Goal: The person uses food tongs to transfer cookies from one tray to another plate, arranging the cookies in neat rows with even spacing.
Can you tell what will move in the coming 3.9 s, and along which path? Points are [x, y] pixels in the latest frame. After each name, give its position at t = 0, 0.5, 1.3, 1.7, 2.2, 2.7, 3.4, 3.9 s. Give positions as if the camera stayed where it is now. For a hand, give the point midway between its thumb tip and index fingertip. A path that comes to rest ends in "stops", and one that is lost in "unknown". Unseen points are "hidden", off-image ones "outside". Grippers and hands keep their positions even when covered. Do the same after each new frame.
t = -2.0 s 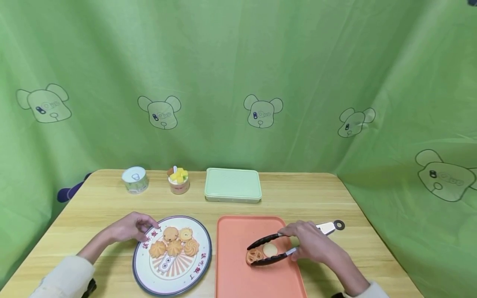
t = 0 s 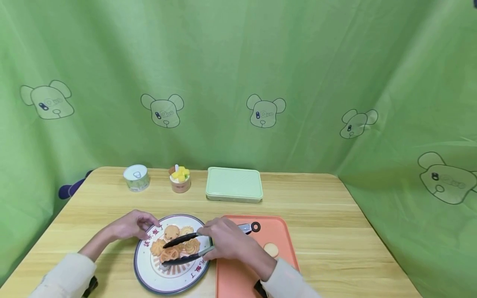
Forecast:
metal tongs with black tips: [211, 241] [204, 245] [208, 247] [230, 240] [265, 239] [291, 244] [313, 251] [317, 250]
brown pretzel-shaped cookie: [169, 254] [163, 261] stops
right hand: [212, 243] [206, 250] [210, 249] [231, 242] [264, 239] [288, 243] [308, 250] [313, 250]

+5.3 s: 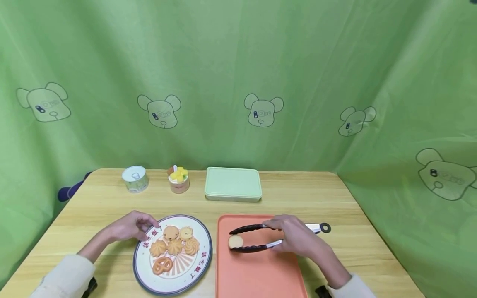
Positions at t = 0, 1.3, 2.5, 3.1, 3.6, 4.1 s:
metal tongs with black tips: [279, 234] [222, 242] [241, 235] [274, 231] [293, 224] [305, 222]
plain pale round cookie: [236, 242] [183, 262] stops
right hand: [279, 234] [225, 245] [242, 234] [275, 223] [294, 213] [306, 210]

